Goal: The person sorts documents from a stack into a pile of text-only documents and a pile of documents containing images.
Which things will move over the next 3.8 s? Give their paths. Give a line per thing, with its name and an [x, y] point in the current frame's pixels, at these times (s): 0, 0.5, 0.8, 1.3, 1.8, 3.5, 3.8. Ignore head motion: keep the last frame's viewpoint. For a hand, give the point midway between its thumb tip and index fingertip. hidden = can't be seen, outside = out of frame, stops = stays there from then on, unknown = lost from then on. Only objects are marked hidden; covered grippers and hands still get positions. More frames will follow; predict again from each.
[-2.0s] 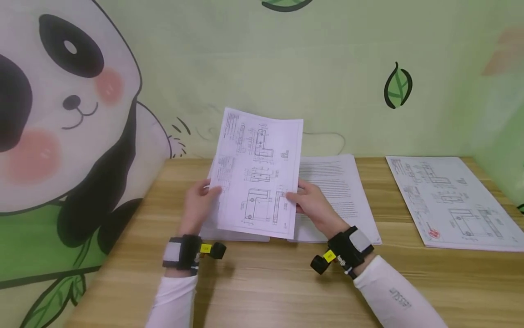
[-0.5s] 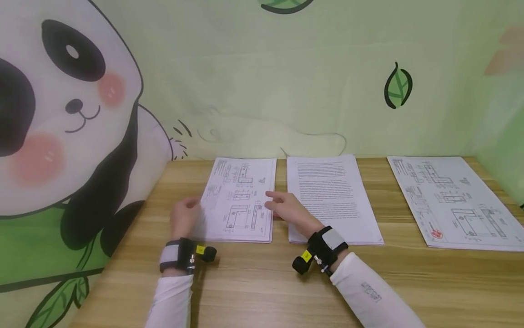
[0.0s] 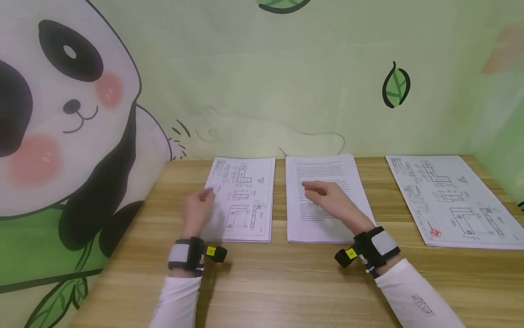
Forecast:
technical drawing sheet with red stamp: [452, 199] [452, 199] [452, 199] [452, 199] [452, 199] [400, 168] [366, 159]
left hand: [214, 188] [246, 187] [271, 193] [309, 195] [376, 211] [357, 194] [322, 186]
right hand: [297, 187] [359, 176] [410, 178] [461, 195] unknown

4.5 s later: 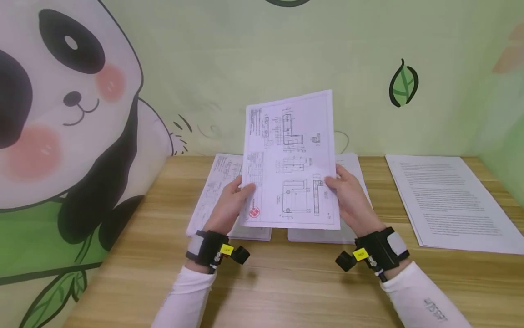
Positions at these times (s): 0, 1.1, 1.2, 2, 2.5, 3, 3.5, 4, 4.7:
technical drawing sheet with red stamp: [290, 162] [238, 193] stops
left hand: [252, 177] [205, 194] [205, 195] [206, 198] [203, 192] [219, 181] [240, 174] [279, 178] [358, 203]
right hand: [317, 166] [264, 193] [265, 194] [268, 194] [275, 188] [311, 176] [373, 171] [423, 171] [468, 198]

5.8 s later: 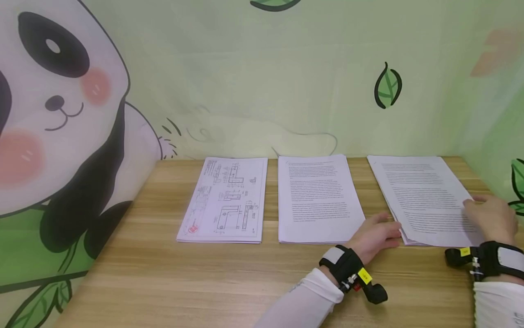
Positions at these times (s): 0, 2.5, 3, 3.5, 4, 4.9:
text-only sheets: [427, 200] [410, 171] [354, 171] [319, 192] [317, 198] [317, 198]
left hand: [383, 215] [349, 195] [301, 178] [283, 194] [279, 192] [275, 186]

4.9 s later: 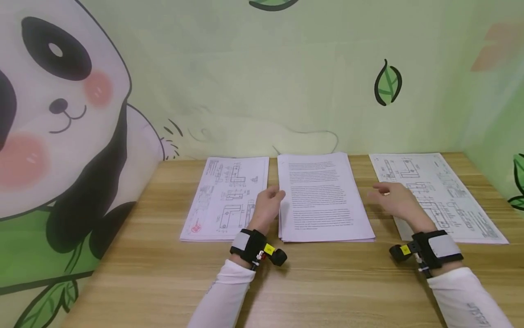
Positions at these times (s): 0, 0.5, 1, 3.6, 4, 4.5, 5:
bunch of technical drawing sheets: [431, 196] [431, 196] [431, 196] [376, 170] [329, 165] [279, 172] hidden
left hand: [277, 185] [283, 183] [336, 192] [338, 185] [292, 180] [245, 183] unknown
right hand: [359, 187] [422, 180] [439, 188] [389, 168] [357, 168] [308, 178] unknown

